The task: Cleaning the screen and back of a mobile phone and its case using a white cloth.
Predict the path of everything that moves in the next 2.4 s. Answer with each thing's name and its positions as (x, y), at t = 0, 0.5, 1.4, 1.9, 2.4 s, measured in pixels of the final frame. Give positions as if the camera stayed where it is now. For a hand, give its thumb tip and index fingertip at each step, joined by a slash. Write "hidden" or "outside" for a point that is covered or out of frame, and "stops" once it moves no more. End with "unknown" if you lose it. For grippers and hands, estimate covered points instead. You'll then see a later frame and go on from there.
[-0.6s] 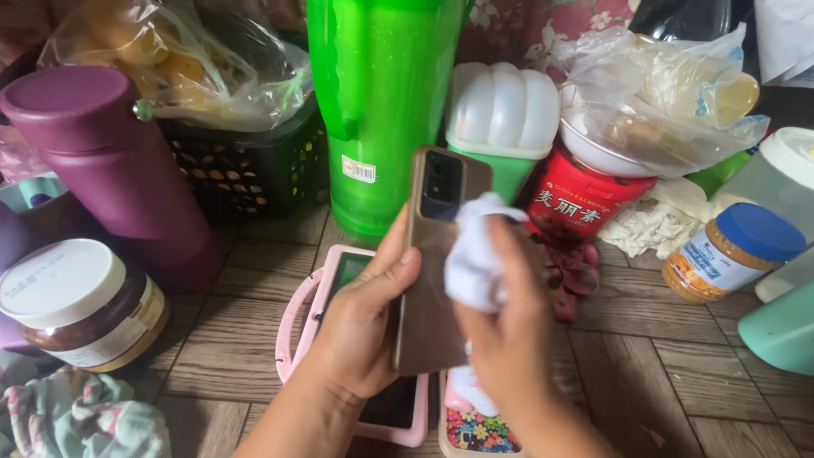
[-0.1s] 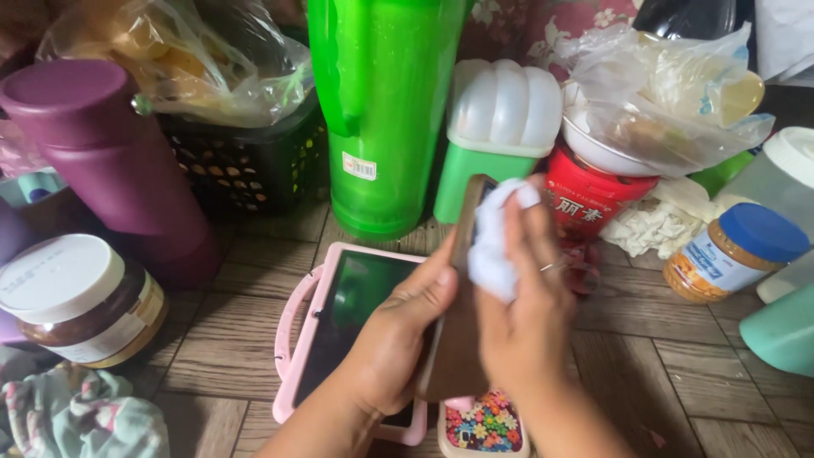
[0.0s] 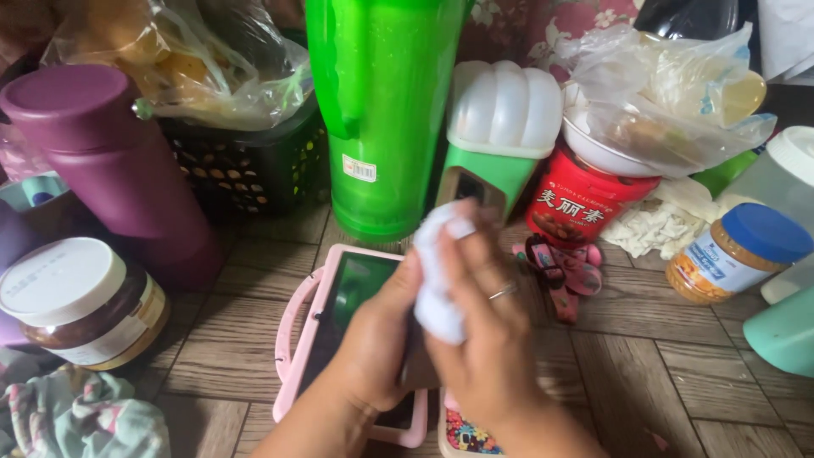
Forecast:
brown smartphone: (443, 277) (431, 280) (440, 309) (404, 295) (411, 305)
white cloth: (439, 270) (438, 262) (497, 228) (457, 237) (466, 232)
left hand: (419, 256)/(461, 228) (418, 254)/(450, 218) (412, 282)/(458, 274) (375, 254)/(422, 259) (387, 258)/(426, 266)
right hand: (446, 293)/(464, 219) (437, 293)/(466, 217) (483, 267)/(498, 202) (441, 284)/(454, 220) (455, 272)/(461, 213)

